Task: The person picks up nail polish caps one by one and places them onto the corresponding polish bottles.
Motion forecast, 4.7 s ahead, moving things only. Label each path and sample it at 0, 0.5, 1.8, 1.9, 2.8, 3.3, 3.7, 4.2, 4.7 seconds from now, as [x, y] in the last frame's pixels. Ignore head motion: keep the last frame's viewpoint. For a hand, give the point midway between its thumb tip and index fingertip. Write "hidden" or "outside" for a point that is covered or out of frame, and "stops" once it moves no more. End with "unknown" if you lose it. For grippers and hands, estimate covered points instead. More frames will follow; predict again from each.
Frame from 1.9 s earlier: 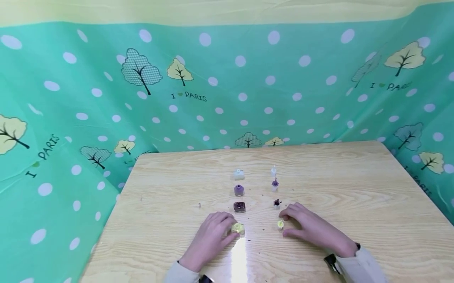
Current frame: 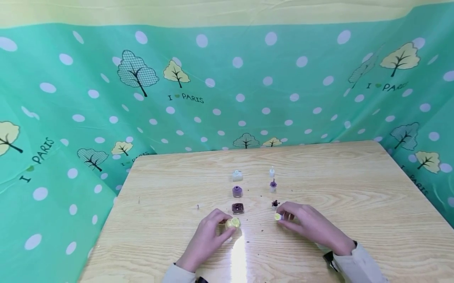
yellow nail polish bottle: [233, 224] [232, 220] [239, 215] [240, 215] [241, 215] [240, 219] [242, 220] stops
white cap with yellow brush: [279, 217] [278, 211] [266, 210] [265, 211] [259, 213] [257, 216] stops
left hand: [232, 227] [233, 224] [240, 218] [240, 218] [243, 219] [244, 222] stops
right hand: [276, 221] [275, 215] [264, 215] [263, 215] [255, 216] [253, 220] [256, 222] [258, 225] [255, 222]

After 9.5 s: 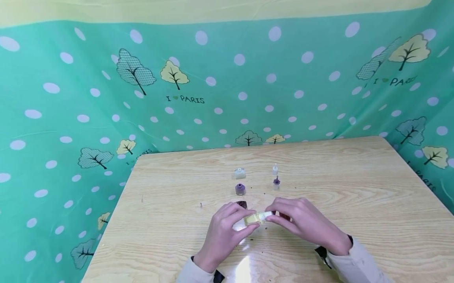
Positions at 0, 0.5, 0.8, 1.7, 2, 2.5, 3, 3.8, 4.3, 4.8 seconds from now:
yellow nail polish bottle: [251, 219] [253, 223] [251, 222] [254, 225] [255, 224] [254, 223] [252, 224] [249, 228] [248, 233] [245, 235]
white cap with yellow brush: [265, 215] [264, 219] [266, 218] [263, 221] [264, 221] [264, 218] [262, 222] [257, 226] [251, 228] [245, 229]
left hand: [255, 222] [257, 225] [256, 225] [258, 226] [258, 226] [258, 225] [255, 226] [249, 231] [243, 235] [241, 236]
right hand: [265, 221] [268, 222] [262, 223] [264, 223] [267, 225] [264, 221] [263, 226] [260, 230] [265, 232] [269, 230]

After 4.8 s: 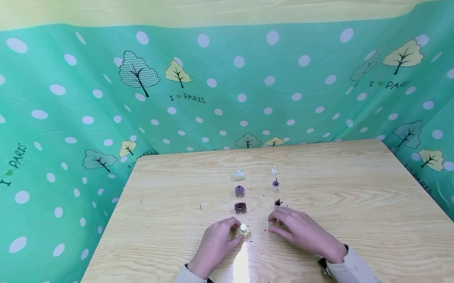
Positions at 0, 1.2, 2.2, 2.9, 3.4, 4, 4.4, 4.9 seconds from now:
white cap with dark red brush: [278, 204] [278, 204] [278, 204] [278, 205] [278, 203] [277, 199] [273, 196] [266, 199]
left hand: [240, 235] [227, 216] [235, 209] [236, 212] [234, 211] [231, 207] [233, 205] [238, 204]
right hand: [267, 229] [284, 209] [274, 207] [274, 209] [274, 207] [273, 204] [269, 199] [261, 202]

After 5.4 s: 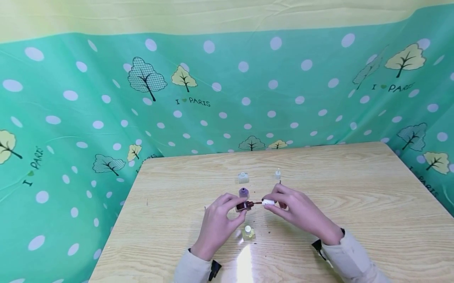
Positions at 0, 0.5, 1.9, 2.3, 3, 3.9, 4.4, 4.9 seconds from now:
white cap with dark red brush: [267, 203] [265, 205] [259, 207] stops

